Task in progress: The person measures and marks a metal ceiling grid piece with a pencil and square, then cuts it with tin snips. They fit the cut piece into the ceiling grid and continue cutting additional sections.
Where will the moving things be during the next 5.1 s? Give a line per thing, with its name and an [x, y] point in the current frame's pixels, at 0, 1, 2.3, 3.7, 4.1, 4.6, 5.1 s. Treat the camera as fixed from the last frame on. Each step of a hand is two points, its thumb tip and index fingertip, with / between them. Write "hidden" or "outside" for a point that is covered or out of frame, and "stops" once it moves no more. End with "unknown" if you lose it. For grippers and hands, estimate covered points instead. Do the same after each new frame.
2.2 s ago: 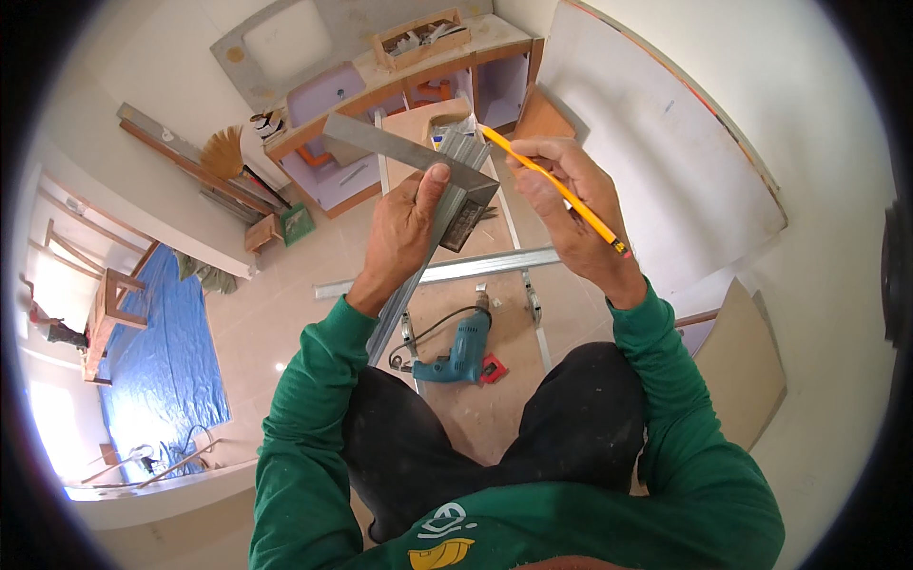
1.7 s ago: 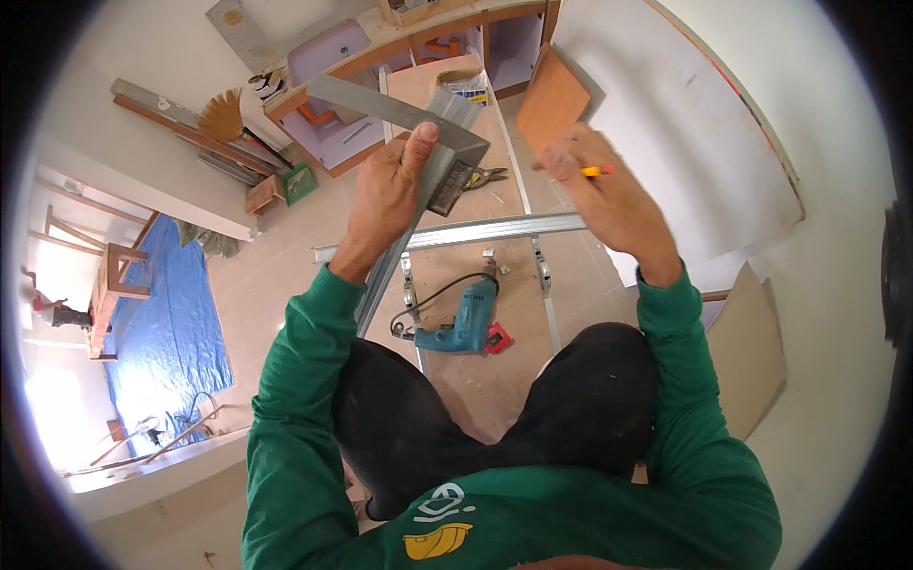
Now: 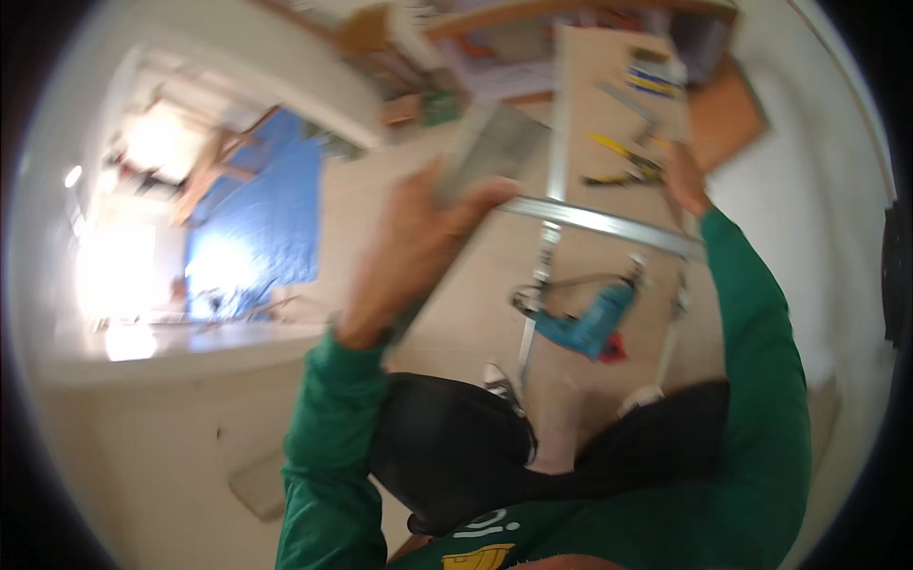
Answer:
yellow and black tin snips: [628, 165] [652, 167] hidden hidden hidden hidden hidden
long metal ceiling channel: [464, 199] [570, 129] [428, 119] hidden outside outside outside
left hand: [531, 173]/[495, 178] [555, 184]/[517, 113] unknown
right hand: [676, 153]/[674, 146] [633, 157]/[644, 157] [726, 211]/[694, 141] unknown

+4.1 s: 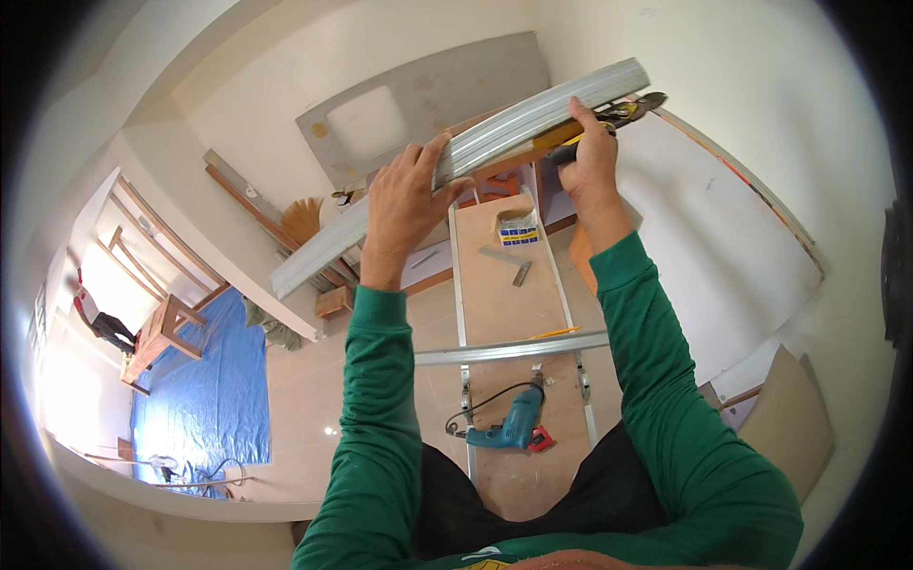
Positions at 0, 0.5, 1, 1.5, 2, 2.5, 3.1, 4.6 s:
yellow and black tin snips: [613, 117] [477, 166] [434, 193] [431, 196] [431, 200] [435, 208] [463, 214] [475, 203]
long metal ceiling channel: [464, 152] [381, 142] [366, 162] [369, 163] [373, 168] [381, 175] [398, 167] [433, 173]
left hand: [474, 189]/[443, 137] [402, 158]/[371, 154] [391, 167]/[369, 167] [389, 167]/[371, 173] [400, 170]/[382, 174] [413, 189]/[391, 177] [429, 187]/[404, 164] [462, 206]/[441, 156]
right hand: [577, 96]/[574, 99] [490, 206]/[491, 189] [456, 231]/[459, 204] [453, 233]/[458, 198] [448, 234]/[455, 203] [462, 240]/[466, 225] [481, 242]/[487, 215] [487, 219]/[489, 187]

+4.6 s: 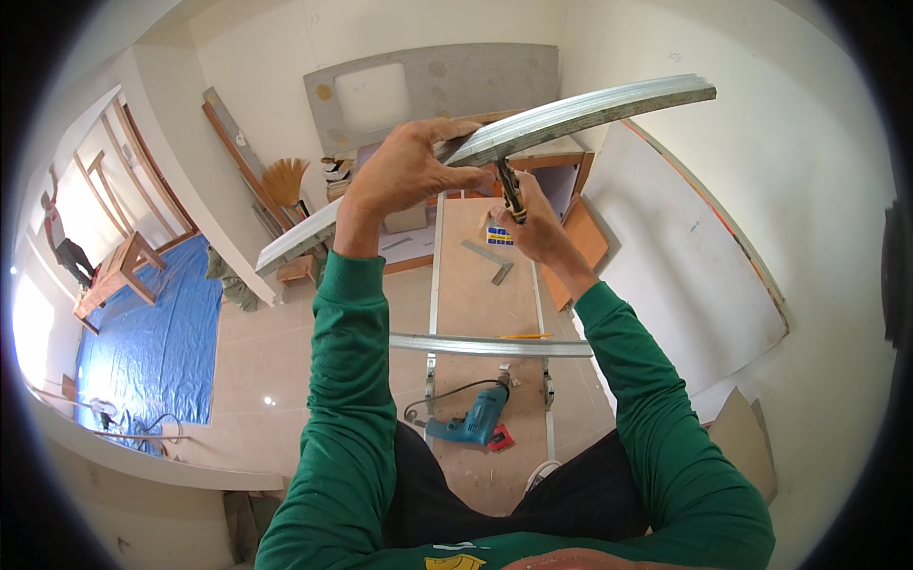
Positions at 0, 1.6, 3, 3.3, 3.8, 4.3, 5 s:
yellow and black tin snips: [509, 187] [500, 468] stops
long metal ceiling channel: [471, 148] hidden [518, 156] [492, 186] [474, 179] [458, 182] [489, 196]
right hand: [498, 208]/[506, 179] [519, 486]/[502, 461] [691, 151]/[675, 158] [507, 159]/[505, 155] [610, 122]/[597, 126] [665, 118]/[645, 130] [555, 131]/[545, 137]

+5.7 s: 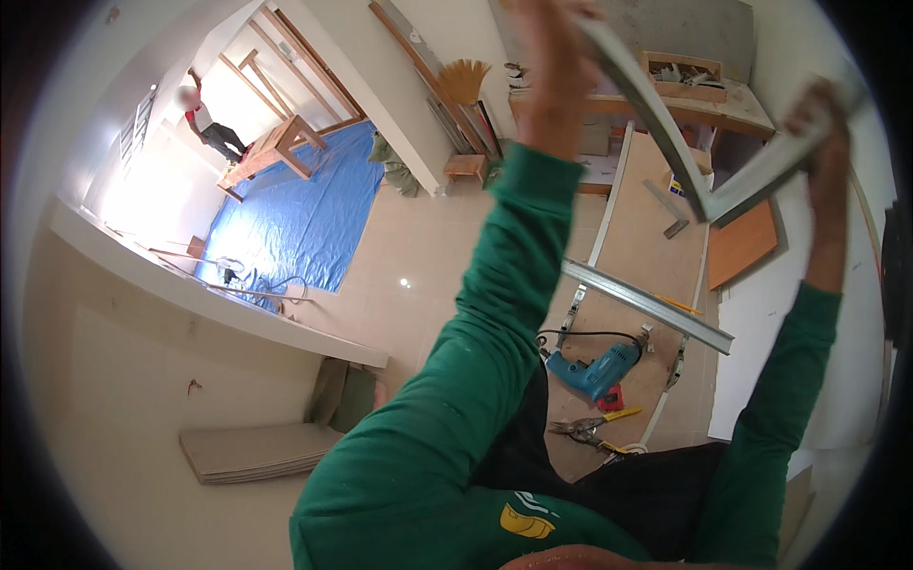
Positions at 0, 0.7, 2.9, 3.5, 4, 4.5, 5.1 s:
yellow and black tin snips: [591, 430] [591, 430] [591, 430] [596, 446] [813, 165] [776, 66] [813, 108]
long metal ceiling channel: [659, 121] [656, 115] [570, 130] [623, 148] [652, 130] [655, 157] [657, 110]
left hand: outside outside [553, 2]/[564, 10] [653, 65]/[637, 66] [694, 73]/[647, 34] [724, 131]/[698, 65] [728, 104]/[695, 68]

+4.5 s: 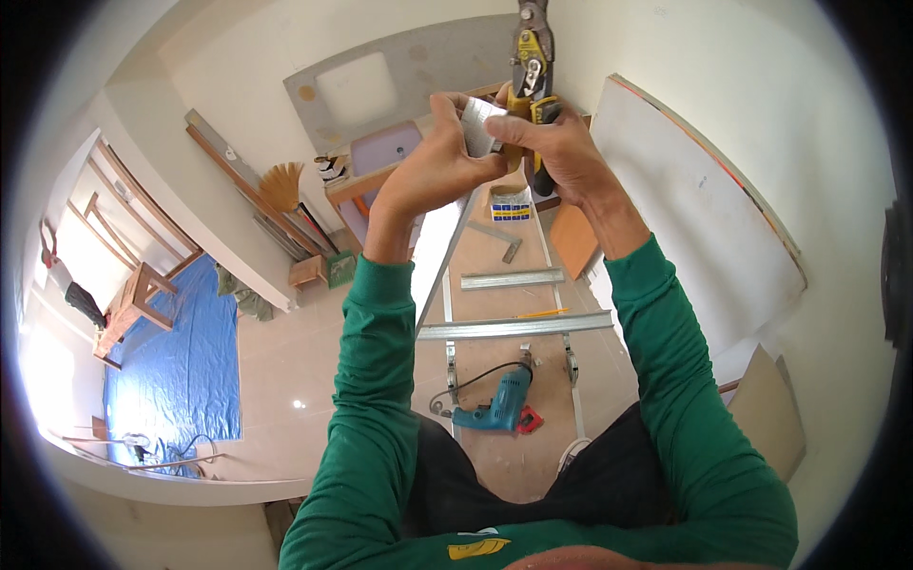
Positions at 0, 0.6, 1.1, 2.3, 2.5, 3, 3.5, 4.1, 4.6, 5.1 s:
yellow and black tin snips: [532, 83] [587, 93] [503, 147] [489, 161] [484, 157] [490, 173] [519, 130] [459, 206] [438, 211] [428, 274]
long metal ceiling channel: [448, 217] [442, 168] [375, 168] [366, 182] [360, 179] [370, 189] [396, 113] [253, 168] [261, 143] [296, 153]
left hand: [505, 162]/[468, 111] [505, 132]/[469, 111] [431, 109]/[408, 114] [462, 127]/[427, 122] [464, 130]/[427, 120] [470, 154]/[441, 134] [467, 88]/[443, 106] [218, 165]/[251, 146] [233, 143]/[270, 128] [235, 156]/[281, 101]
right hand: [493, 122]/[495, 108] [555, 106]/[549, 104] [502, 190]/[505, 156] [486, 204]/[496, 182] [490, 203]/[501, 187] [487, 208]/[502, 207] [510, 167]/[518, 168] [479, 255]/[480, 224] [467, 253]/[467, 222] [458, 318]/[450, 293]

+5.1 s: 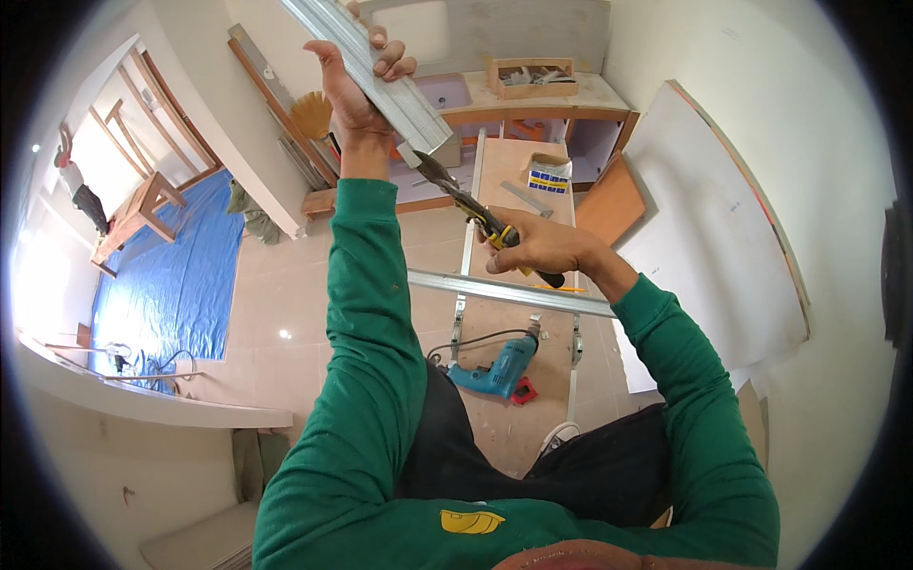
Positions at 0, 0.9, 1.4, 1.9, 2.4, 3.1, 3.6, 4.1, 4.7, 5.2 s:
yellow and black tin snips: [478, 212] [480, 209] [481, 197] [489, 199] [495, 211] [502, 205] [553, 89] [576, 113] [552, 149] [501, 229]
long metal ceiling channel: [364, 60] [407, 71] [433, 104] [437, 121] [444, 109] [405, 76] outside [459, 23] [449, 60] [399, 82]
left hand: [299, 46]/[358, 7] [335, 21]/outside [351, 14]/outside [388, 16]/[433, 2] [408, 16]/[461, 38] [404, 16]/[415, 26] [556, 13]/outside [513, 15]/outside outside [375, 16]/[417, 15]
right hand: [493, 266]/[487, 240] [478, 255]/[482, 235] [483, 248]/[501, 243] [496, 249]/[513, 246] [492, 252]/[504, 251] [491, 230]/[504, 227] [520, 127]/[524, 124] [545, 121]/[546, 121] [520, 157]/[520, 159] [500, 266]/[497, 247]

